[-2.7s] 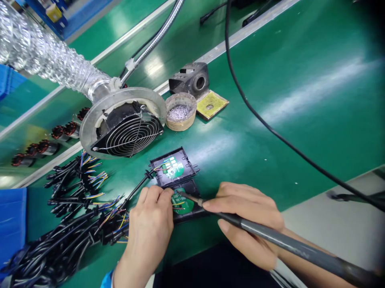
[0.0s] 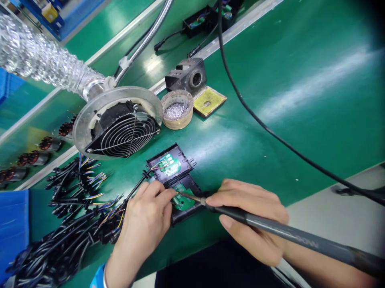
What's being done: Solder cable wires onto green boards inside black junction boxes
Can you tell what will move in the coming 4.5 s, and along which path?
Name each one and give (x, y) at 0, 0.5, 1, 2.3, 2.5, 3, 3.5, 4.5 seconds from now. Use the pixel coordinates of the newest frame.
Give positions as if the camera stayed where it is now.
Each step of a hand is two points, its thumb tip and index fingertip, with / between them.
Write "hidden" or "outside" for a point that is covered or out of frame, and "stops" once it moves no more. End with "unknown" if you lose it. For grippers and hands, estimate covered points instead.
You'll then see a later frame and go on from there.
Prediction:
soldering iron: (250, 219) (247, 241) (240, 221) (268, 230) (261, 223) (252, 220) (267, 238) (226, 179)
black junction box with green board and silver pads: (169, 165) (169, 165) (169, 165) (169, 165) (169, 165) (169, 165) (169, 165) (155, 202)
black junction box with round green board: (185, 198) (185, 198) (185, 198) (185, 198) (185, 198) (185, 198) (185, 198) (199, 199)
left hand: (166, 197)/(176, 193) (166, 197)/(175, 194) (168, 200)/(176, 193) (176, 200)/(180, 205) (174, 200)/(179, 205) (173, 201)/(178, 206) (172, 201)/(178, 207) (160, 236)/(170, 218)
right hand: (226, 213)/(207, 206) (228, 227)/(210, 222) (212, 202)/(204, 195) (231, 215)/(215, 200) (234, 217)/(215, 210) (229, 215)/(210, 210) (238, 224)/(217, 221) (197, 174)/(195, 160)

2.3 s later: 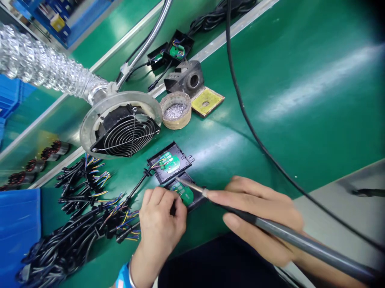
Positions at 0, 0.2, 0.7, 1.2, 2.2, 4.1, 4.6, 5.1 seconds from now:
soldering iron: (256, 221) (250, 215) (243, 213) (256, 229) (221, 175) (195, 210) (223, 191) (218, 187)
black junction box with green board and silver pads: (169, 162) (169, 162) (169, 162) (169, 162) (161, 192) (169, 183) (176, 178) (176, 178)
black junction box with round green board: (185, 194) (185, 194) (185, 194) (185, 194) (196, 196) (188, 213) stops
short black cable with colored wires: hidden hidden hidden hidden hidden (29, 226) (154, 194) (157, 186)
left hand: (175, 197)/(179, 202) (173, 197)/(178, 202) (173, 198)/(177, 202) (172, 198)/(177, 203) (159, 229)/(168, 213) outside (160, 202)/(169, 186) (169, 178)/(171, 181)
right hand: (224, 208)/(208, 194) (228, 211)/(209, 204) (223, 209)/(204, 204) (231, 218)/(210, 214) (194, 172)/(192, 158) (182, 205)/(171, 204) (191, 185)/(190, 180) (184, 177)/(187, 160)

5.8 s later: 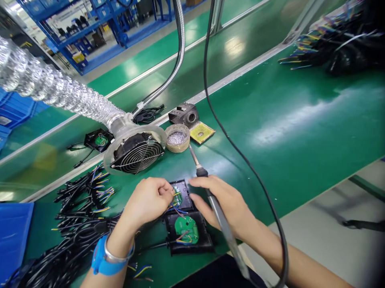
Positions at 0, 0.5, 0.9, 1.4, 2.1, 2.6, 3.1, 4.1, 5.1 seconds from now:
soldering iron: (213, 202) (220, 190) (216, 182) (212, 182) (226, 180) (225, 178) (218, 185) (225, 185) (206, 203)
short black cable with colored wires: (168, 200) (171, 199) (174, 201) (176, 202) (176, 202) (176, 199) (177, 202) (177, 201) (173, 201)
left hand: (172, 193)/(174, 199) (166, 195)/(171, 199) (167, 193)/(170, 199) (167, 193)/(168, 199) (166, 193)/(168, 199) (170, 192)/(174, 196) (169, 189)/(173, 194) (169, 189)/(171, 195) (179, 199)/(179, 198)
right hand: (197, 194)/(191, 185) (205, 186)/(193, 174) (204, 186)/(189, 185) (203, 185)/(186, 186) (213, 184)/(195, 178) (212, 181)/(197, 175) (207, 188)/(192, 183) (212, 187)/(197, 180) (193, 195)/(185, 185)

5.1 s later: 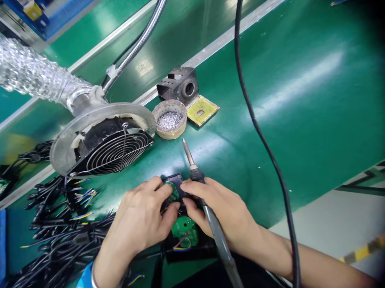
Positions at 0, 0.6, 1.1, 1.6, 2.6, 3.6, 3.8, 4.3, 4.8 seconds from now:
soldering iron: (208, 211) (212, 206) (216, 205) (261, 210) (244, 209) (262, 211) (264, 218) (263, 224) (252, 224)
short black cable with colored wires: (166, 204) (162, 196) (170, 195) (172, 197) (171, 198) (169, 198) (172, 200) stops
left hand: (173, 202)/(172, 199) (172, 190)/(177, 191) (166, 189)/(174, 184) (163, 188)/(170, 187) (162, 188)/(170, 186) (169, 191)/(174, 187) (169, 191)/(176, 191) stops
right hand: (191, 198)/(180, 189) (197, 194)/(185, 186) (197, 194)/(186, 183) (229, 200)/(208, 184) (222, 204)/(201, 197) (234, 202)/(213, 196) (235, 207)/(214, 199) (236, 212)/(215, 207) (228, 212)/(209, 207)

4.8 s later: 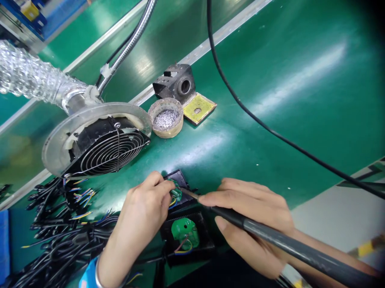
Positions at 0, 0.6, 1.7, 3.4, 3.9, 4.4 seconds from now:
soldering iron: (245, 223) (234, 246) (245, 274) (206, 212) (210, 233) (210, 236)
black junction box with green board and silver pads: (177, 190) (177, 190) (177, 190) (178, 198) (168, 205) (161, 210)
short black cable with colored wires: (171, 199) (171, 199) (170, 201) hidden (137, 208) (137, 208)
left hand: (165, 189)/(175, 189) (165, 190)/(173, 189) (162, 192)/(172, 191) (166, 210)/(168, 204) outside unknown
right hand: (223, 211)/(203, 206) (219, 228)/(199, 220) (222, 243)/(202, 236) (182, 219)/(181, 202) (183, 222)/(177, 211) (187, 222)/(178, 217)

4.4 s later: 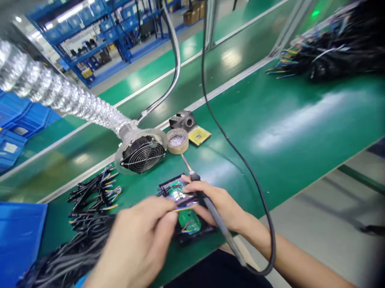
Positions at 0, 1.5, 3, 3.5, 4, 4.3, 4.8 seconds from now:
soldering iron: (209, 204) (226, 192) (222, 232) (214, 228) (279, 227) (248, 218) (244, 216)
black junction box with green board and silver pads: (176, 190) (184, 180) stops
black power cable with colored wires: hidden (186, 200) (183, 213) (180, 216) stops
right hand: (194, 199)/(188, 189) (200, 197)/(202, 178) (203, 216)/(198, 208) (203, 220)/(194, 213) (253, 226)/(234, 215) (231, 219)/(216, 215) (228, 217)/(213, 213)

